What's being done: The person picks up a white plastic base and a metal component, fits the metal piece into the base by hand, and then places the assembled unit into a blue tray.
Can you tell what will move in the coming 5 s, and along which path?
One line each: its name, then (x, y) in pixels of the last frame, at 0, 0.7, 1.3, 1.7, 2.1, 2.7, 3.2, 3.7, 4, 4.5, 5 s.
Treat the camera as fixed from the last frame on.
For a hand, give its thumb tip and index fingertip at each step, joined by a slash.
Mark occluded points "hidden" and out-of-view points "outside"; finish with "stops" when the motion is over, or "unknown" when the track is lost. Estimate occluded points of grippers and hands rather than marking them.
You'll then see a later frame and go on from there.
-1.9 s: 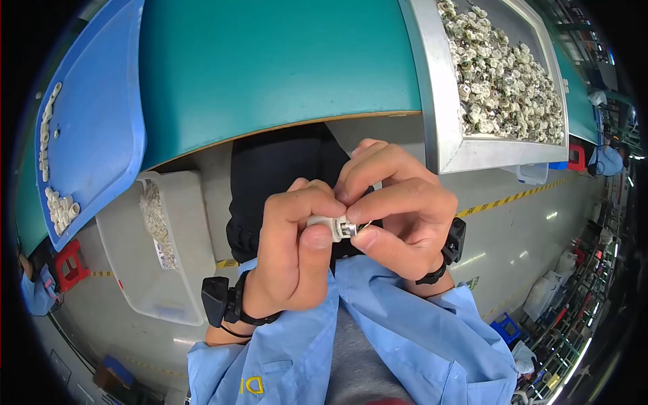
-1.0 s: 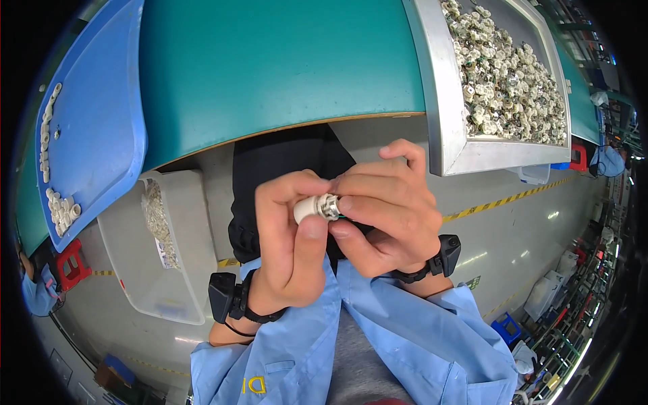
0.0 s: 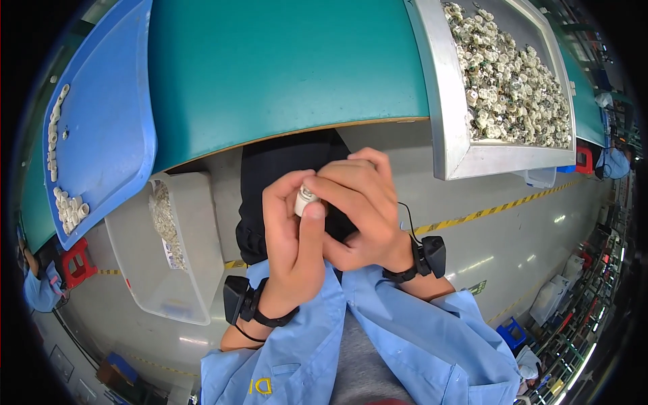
white plastic base: (306, 204) (308, 163) (313, 164) (317, 176) (318, 189) (314, 194) (319, 219) (305, 168) (303, 155) (304, 150) (305, 188)
metal contact component: (307, 191) (305, 148) (311, 149) (315, 162) (316, 176) (312, 178) (317, 200) (302, 154) (301, 143) (302, 141) (301, 177)
left hand: (317, 206)/(309, 173) (298, 160)/(320, 163) (303, 153)/(331, 170) (300, 151)/(336, 169) (297, 155)/(335, 162) (298, 194)/(335, 201) (305, 224)/(343, 225) (291, 167)/(326, 177) (299, 152)/(321, 163) (302, 143)/(324, 150) (301, 192)/(316, 188)
right hand: (320, 207)/(313, 182) (310, 172)/(311, 135) (302, 170)/(310, 135) (305, 174)/(310, 138) (304, 184)/(310, 147) (302, 202)/(302, 160) (307, 229)/(323, 174) (306, 180)/(304, 147) (311, 164)/(304, 140) (312, 155)/(304, 135) (306, 198)/(309, 164)

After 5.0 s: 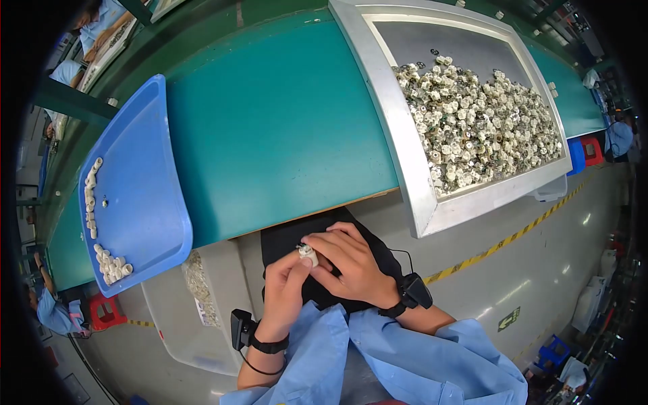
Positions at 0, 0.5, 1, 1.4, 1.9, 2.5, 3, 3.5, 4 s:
white plastic base: (309, 257) (248, 163) outside outside outside hidden hidden hidden hidden
metal contact component: (304, 249) (248, 138) outside outside outside hidden hidden hidden hidden
metal contact component: hidden hidden (479, 132) (478, 129) (481, 169) (353, 266) (333, 278) (324, 287) (353, 291)
left hand: (307, 260)/(320, 255) (234, 174)/(223, 162) (268, 13)/(256, 10) (259, 10)/outside (373, 235)/(383, 205) (346, 269)/(347, 249) (344, 291)/(328, 262) (333, 291)/(314, 272) (352, 305)/(352, 297)
right hand: (312, 264)/(310, 238) (396, 250)/(405, 223) (485, 137)/(486, 125) (485, 139)/(484, 127) (476, 175)/(484, 155) (364, 261)/(354, 253) (335, 274)/(339, 268) (330, 282)/(331, 276) (356, 293)/(349, 277)

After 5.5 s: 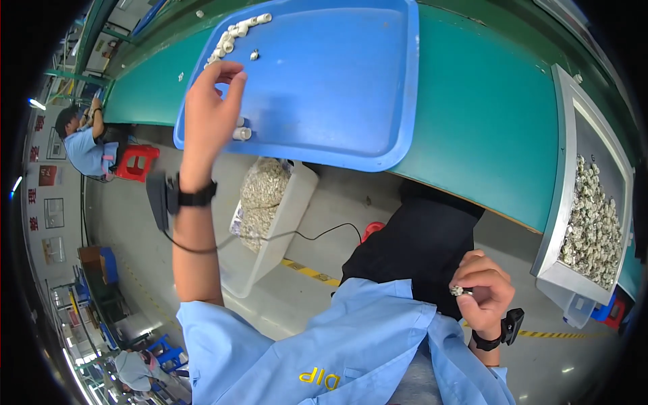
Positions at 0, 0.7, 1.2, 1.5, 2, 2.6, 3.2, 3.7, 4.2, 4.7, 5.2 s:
metal contact component: (459, 291) (455, 274) (456, 268) (459, 280) (485, 303) (492, 291) (499, 293) (494, 292) (498, 290) (491, 281) (484, 272)
white plastic base: hidden (222, 48) (227, 35) (375, 111) (447, 280) (473, 286) (477, 292) (482, 288) (488, 289) (480, 285) (474, 280)
left hand: (238, 76)/(239, 69) (214, 55)/(222, 41) (236, 36)/(229, 28) (356, 122)/(361, 102) (443, 284)/(458, 275) (470, 293)/(487, 273) (477, 297)/(494, 276) (483, 298)/(497, 272) (487, 297)/(503, 272) (481, 290)/(492, 264) (475, 277)/(480, 257)
right hand: (460, 295)/(463, 284) (456, 278)/(456, 270) (456, 271)/(457, 264) (460, 283)/(461, 275) (486, 306)/(491, 295) (490, 294)/(500, 284) (497, 299)/(508, 283) (495, 292)/(508, 278) (499, 290)/(509, 280) (491, 287)/(496, 269) (482, 292)/(491, 260)

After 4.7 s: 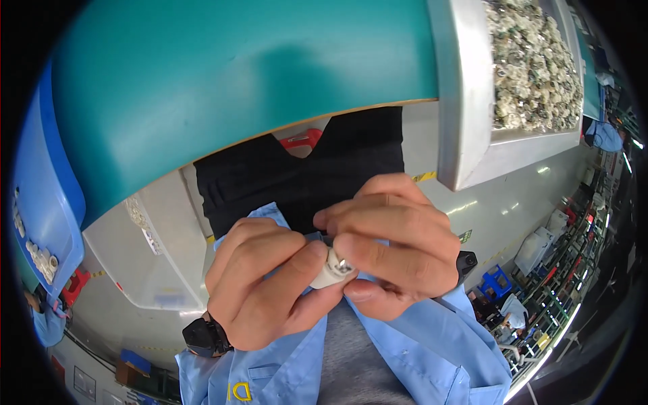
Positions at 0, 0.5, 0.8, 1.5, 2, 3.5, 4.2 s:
metal contact component: (342, 262) (301, 255) (266, 203) (246, 167) (245, 150) (274, 236) (240, 209)
white plastic base: (327, 273) (301, 265) (269, 218) (254, 185) (254, 168) (264, 242) (204, 208)
left hand: (346, 258)/(324, 239) (325, 239)/(300, 227) (301, 223)/(260, 196) (229, 194)/(251, 167) (231, 173)/(272, 155) (264, 229)/(260, 192) (190, 185)/(188, 125)
right hand: (339, 286)/(340, 242) (330, 293)/(325, 223) (287, 233)/(274, 176) (255, 202)/(260, 134) (263, 177)/(281, 150) (282, 238)/(276, 230) (411, 290)/(443, 287)

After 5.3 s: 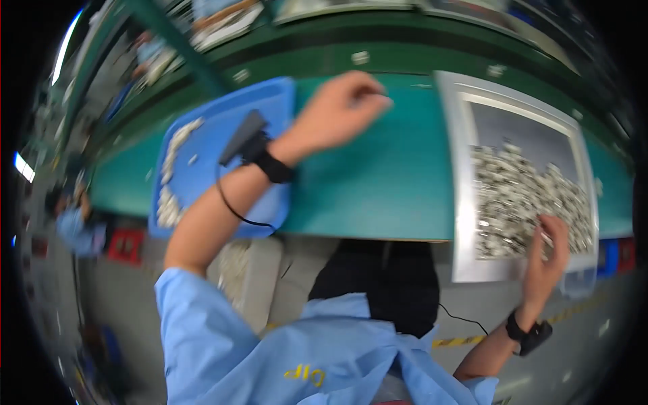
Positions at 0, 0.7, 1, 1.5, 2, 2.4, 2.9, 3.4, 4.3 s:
metal contact component: (542, 228) (351, 281) (351, 290) (352, 289) (353, 281) (364, 276) (341, 272) (318, 273) (329, 266)
white plastic base: hidden hidden hidden hidden hidden hidden hidden (164, 227) (267, 231)
left hand: (385, 104)/(379, 97) (345, 289)/(346, 267) (344, 295)/(347, 280) (352, 300)/(349, 277) (346, 290)/(355, 272) (351, 281)/(363, 258) (330, 282)/(329, 264) (175, 224)/(163, 218) (268, 235)/(266, 221)
right hand: (539, 231)/(541, 220) (352, 287)/(362, 269) (359, 296)/(361, 268) (361, 286)/(363, 276) (361, 287)/(365, 275) (366, 282)/(362, 267) (340, 279)/(336, 264) (319, 280)/(315, 268) (324, 271)/(321, 257)

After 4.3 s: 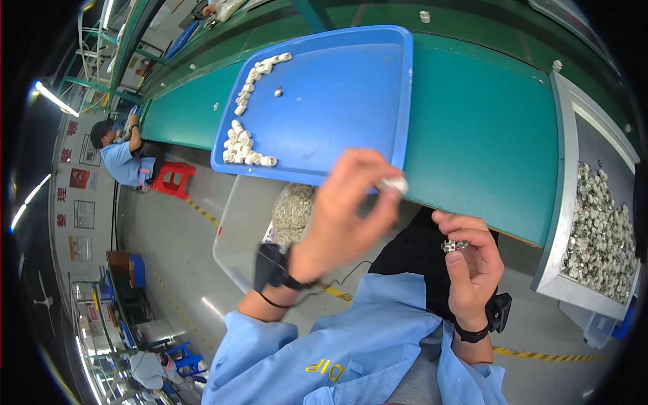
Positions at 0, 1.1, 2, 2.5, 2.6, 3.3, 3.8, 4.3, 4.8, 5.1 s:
metal contact component: (454, 245) (482, 264) (481, 280) (482, 284) (485, 282) (468, 263) (479, 242) stops
white plastic base: (394, 186) (466, 261) (472, 280) (473, 283) (475, 283) (457, 267) (473, 256) (475, 251) stops
left hand: (391, 191)/(396, 174) (463, 267)/(479, 243) (465, 278)/(490, 261) (467, 285)/(493, 266) (469, 284)/(493, 263) (465, 277)/(466, 255) (477, 251)/(483, 258) (473, 252)/(476, 256) (479, 246)/(476, 258) (480, 247)/(474, 256)
right hand: (446, 249)/(448, 233) (482, 271)/(492, 253) (485, 284)/(493, 272) (486, 286)/(494, 275) (489, 286)/(495, 273) (466, 276)/(477, 254) (464, 260)/(484, 238) (467, 256)/(480, 239) stops

